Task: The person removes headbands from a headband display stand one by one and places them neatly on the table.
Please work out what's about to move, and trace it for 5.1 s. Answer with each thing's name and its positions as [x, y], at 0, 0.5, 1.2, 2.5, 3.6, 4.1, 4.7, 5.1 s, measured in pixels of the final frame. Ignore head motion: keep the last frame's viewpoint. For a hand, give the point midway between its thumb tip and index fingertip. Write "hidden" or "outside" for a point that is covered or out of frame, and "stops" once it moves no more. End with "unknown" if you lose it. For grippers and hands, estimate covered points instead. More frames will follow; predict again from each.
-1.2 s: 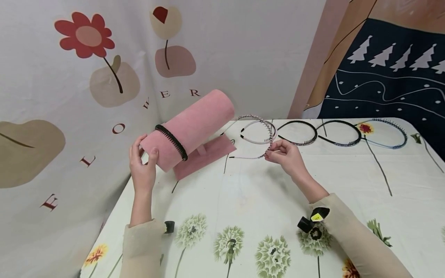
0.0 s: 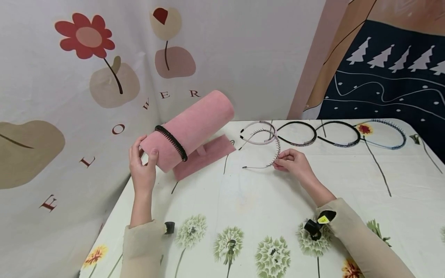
light pink toothed headband: [279, 147] [282, 150] [283, 156] [283, 160] [281, 160] [272, 174] stops
right hand: [272, 160] [272, 166] [273, 170] [277, 168] [275, 165] [271, 163] [265, 160] [259, 159]

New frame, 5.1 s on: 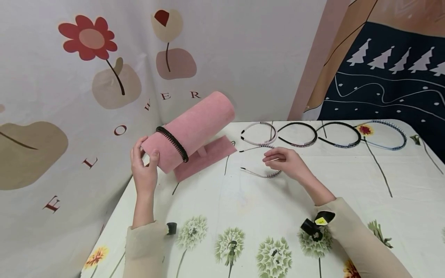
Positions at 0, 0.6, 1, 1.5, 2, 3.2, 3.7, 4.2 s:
right hand: [260, 159] [251, 157] [245, 155] [237, 151] [226, 148] [166, 140] [168, 143] [176, 146]

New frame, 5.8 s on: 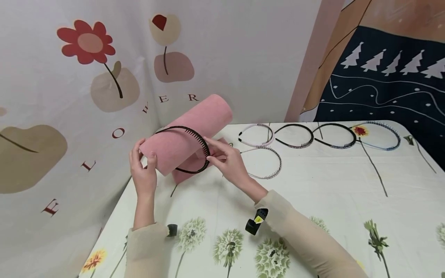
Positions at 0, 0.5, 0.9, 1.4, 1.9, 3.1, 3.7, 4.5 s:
black toothed headband: [205, 144] [213, 145] [217, 144] [230, 139] [253, 133] [305, 139] [323, 149] [331, 158]
right hand: [199, 148] [206, 148] [210, 145] [224, 139] [247, 133] [300, 137] [319, 147] [325, 155]

